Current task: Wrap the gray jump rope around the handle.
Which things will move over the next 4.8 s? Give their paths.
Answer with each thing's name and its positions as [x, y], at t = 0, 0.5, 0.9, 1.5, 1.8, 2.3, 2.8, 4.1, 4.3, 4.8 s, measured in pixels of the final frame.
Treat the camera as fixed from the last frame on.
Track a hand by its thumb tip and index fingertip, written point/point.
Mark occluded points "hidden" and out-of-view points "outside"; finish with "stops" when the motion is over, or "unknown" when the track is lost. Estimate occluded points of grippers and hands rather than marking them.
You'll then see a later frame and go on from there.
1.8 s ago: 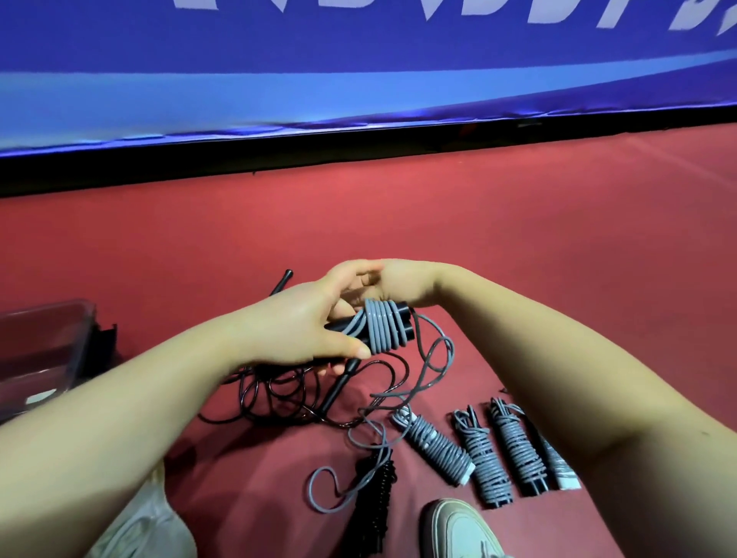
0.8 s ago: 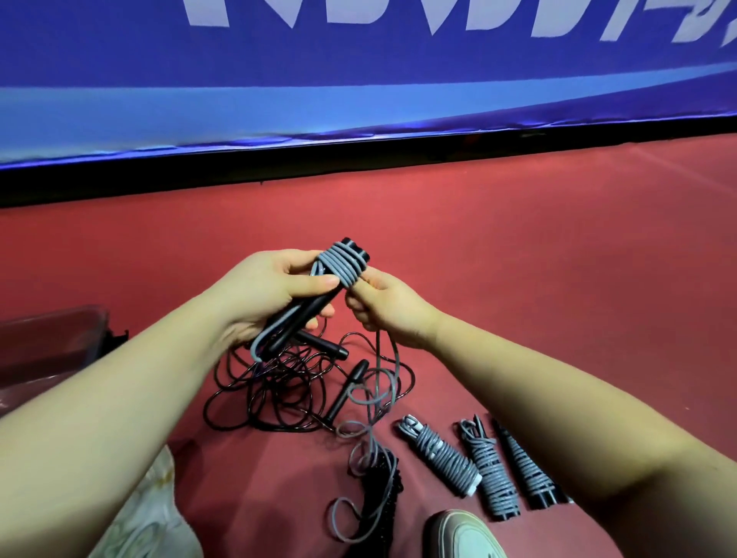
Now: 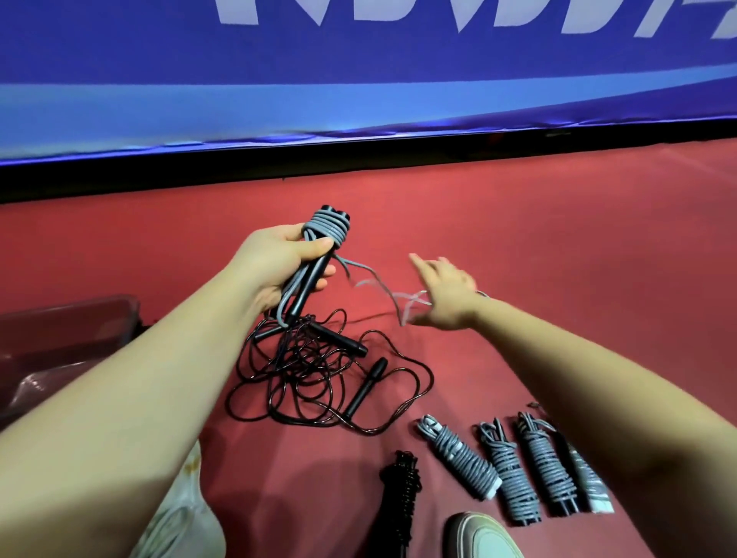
gray jump rope with black handles: [316, 253] [288, 242] [294, 255] [357, 306] [367, 319] [378, 349] [388, 334] [270, 243] [284, 253] [306, 245]
left hand: [331, 245]/[331, 235] [301, 237]/[294, 213] [302, 263]/[294, 222] [362, 319]/[351, 286] [368, 335]/[354, 307] [379, 361]/[356, 347] [389, 349]/[366, 331] [282, 236]/[287, 250] [294, 247]/[297, 260] [316, 237]/[319, 253]
right hand: [404, 319]/[415, 254] [360, 280]/[348, 288] [356, 292]/[356, 298] [360, 272]/[377, 270] [369, 285]/[363, 295] [378, 318]/[379, 312] [393, 305]/[393, 324] [365, 313]/[371, 322] [426, 288]/[422, 293] [338, 284]/[341, 277]

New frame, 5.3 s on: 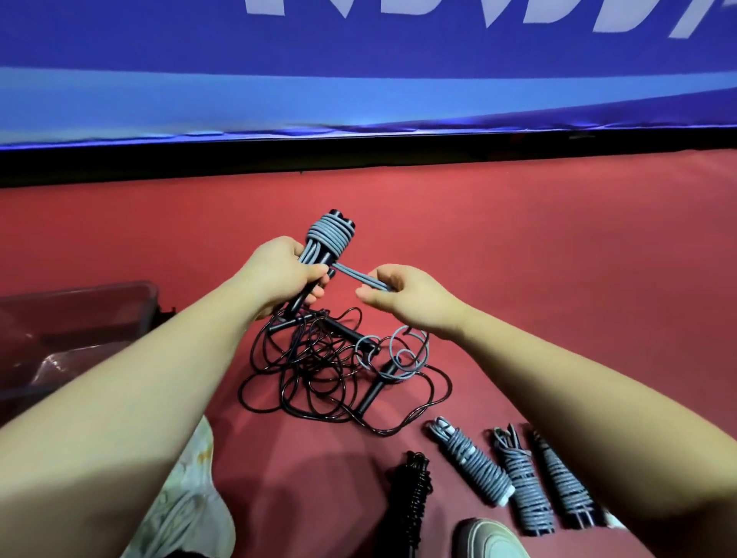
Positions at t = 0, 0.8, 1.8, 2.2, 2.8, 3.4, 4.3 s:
gray jump rope with black handles: [320, 251] [384, 328] [329, 257] [309, 245] [350, 294] [364, 256] [337, 211]
left hand: [320, 268]/[323, 270] [374, 340]/[372, 326] [337, 273]/[336, 255] [318, 254]/[314, 242] [351, 308]/[351, 288] [351, 232]/[311, 174] [331, 207]/[336, 205]
right hand: [356, 290]/[369, 300] [383, 309]/[391, 297] [367, 287]/[364, 289] [364, 284]/[359, 292] [348, 276]/[361, 261] [379, 244]/[369, 253] [368, 191]/[372, 192]

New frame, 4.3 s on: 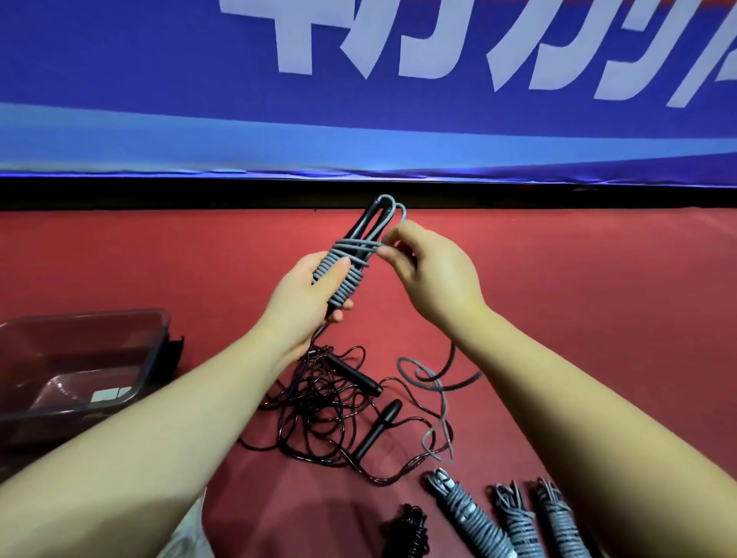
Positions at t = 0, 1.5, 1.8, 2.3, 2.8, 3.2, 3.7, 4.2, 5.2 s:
gray jump rope with black handles: [349, 259] [401, 367] [381, 329] [377, 292] [396, 296] [404, 312] [405, 375] [377, 333] [383, 308]
left hand: [344, 255]/[349, 252] [401, 382]/[410, 364] [388, 342]/[396, 310] [379, 300]/[382, 264] [394, 294]/[399, 267] [399, 323]/[417, 292] [405, 380]/[415, 358] [380, 335]/[387, 302] [379, 309]/[397, 281]
right hand: [379, 243]/[383, 242] [408, 320]/[399, 324] [395, 303]/[401, 301] [402, 301]/[391, 291] [419, 304]/[418, 304] [434, 327]/[416, 327] [432, 346]/[432, 344] [412, 340]/[393, 306] [420, 306]/[407, 312]

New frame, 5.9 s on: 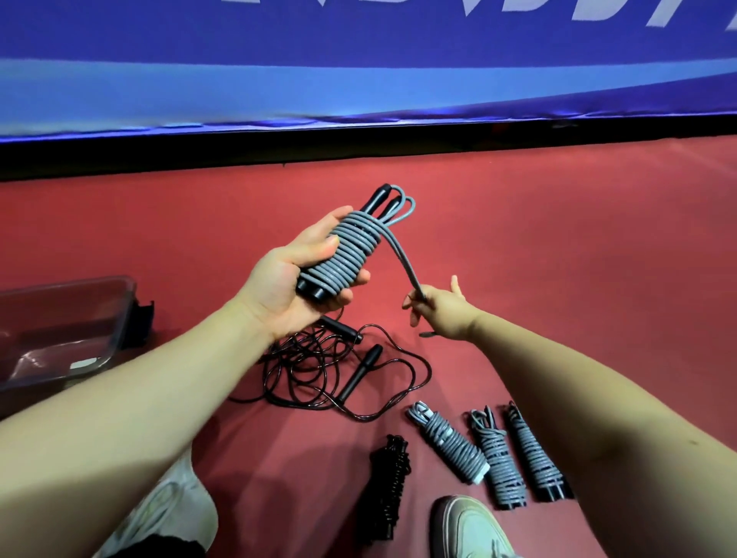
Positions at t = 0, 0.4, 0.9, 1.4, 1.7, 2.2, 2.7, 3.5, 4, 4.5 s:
gray jump rope with black handles: [349, 247] [331, 258] [323, 257] [351, 292] [363, 340] [348, 301] [304, 264] [365, 327] [357, 318] [304, 275]
left hand: [343, 248]/[364, 211] [331, 261]/[353, 233] [321, 259]/[331, 227] [347, 302]/[376, 279] [364, 354]/[380, 334] [359, 308]/[366, 275] [306, 255]/[309, 230] [371, 330]/[397, 305] [370, 312]/[386, 272] [296, 278]/[311, 244]
right hand: [416, 298]/[403, 307] [393, 279]/[377, 254] [363, 254]/[350, 265] [388, 284]/[383, 286] [387, 325]/[393, 316] [383, 287]/[366, 278] [371, 280]/[360, 262] [397, 274]/[400, 274] [384, 266]/[378, 267] [418, 269]/[412, 284]

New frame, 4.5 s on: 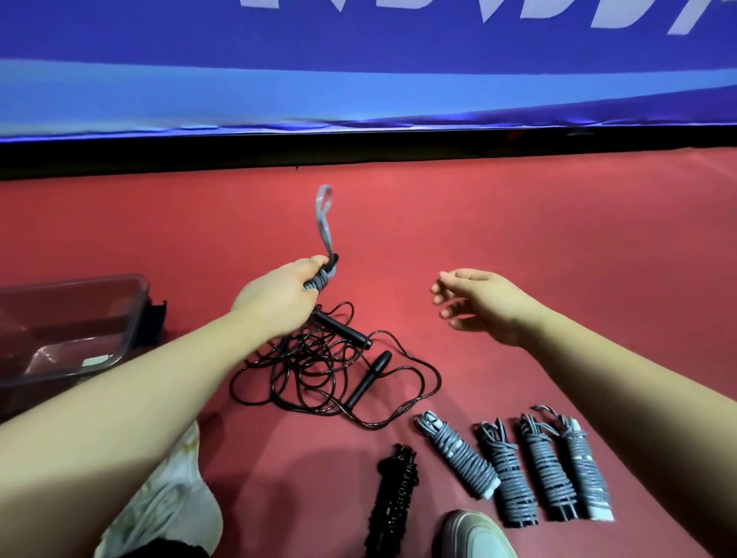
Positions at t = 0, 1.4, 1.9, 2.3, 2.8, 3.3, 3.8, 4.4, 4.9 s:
gray jump rope with black handles: [317, 280] [351, 302] [373, 317] [365, 264] [358, 245] [369, 249] [354, 249] [336, 232] [358, 231]
left hand: [308, 282]/[324, 248] [364, 291]/[394, 258] [379, 331]/[388, 288] [382, 278]/[376, 209] [350, 265]/[370, 209] [372, 258]/[373, 199] [380, 256]/[366, 194] [353, 251]/[339, 169] [386, 252]/[366, 163]
right hand: [432, 277]/[427, 292] [396, 290]/[409, 306] [398, 272]/[385, 268] [390, 224]/[385, 213] [395, 203]/[388, 203] [406, 197]/[394, 184] [389, 173]/[371, 173] [372, 161]/[366, 186] [389, 187]/[367, 176]

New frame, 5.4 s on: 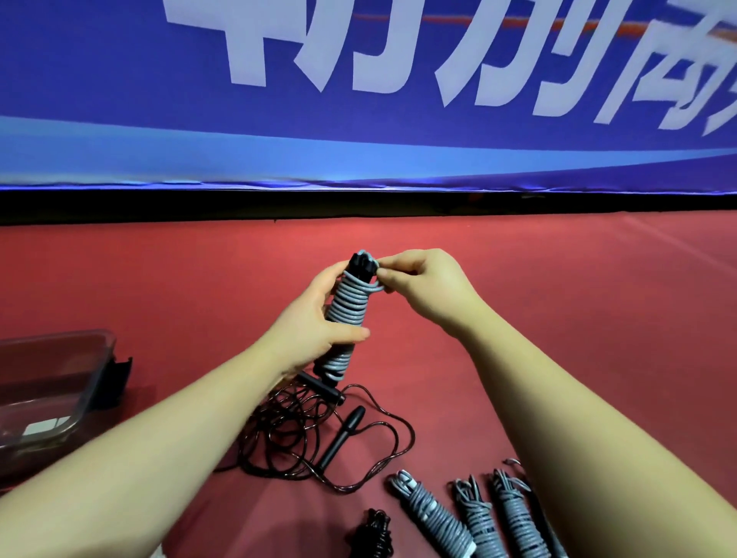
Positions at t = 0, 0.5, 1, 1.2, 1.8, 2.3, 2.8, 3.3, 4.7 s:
gray jump rope with black handles: [347, 314] [348, 306] [329, 304] [329, 310] [322, 333] [320, 328] [328, 309] [335, 324] [329, 528]
left hand: [372, 337]/[363, 262] [379, 312]/[374, 254] [357, 290]/[347, 254] [346, 300]/[347, 259] [348, 323]/[357, 270] [345, 312]/[331, 272] [366, 304]/[360, 253] [354, 285]/[363, 262] [327, 487]/[335, 494]
right hand: [377, 269]/[366, 264] [381, 258]/[370, 262] [365, 252]/[354, 245] [362, 259]/[352, 251] [361, 283]/[357, 294] [358, 287]/[349, 275] [363, 279]/[355, 265] [369, 277]/[367, 263] [323, 543]/[325, 542]

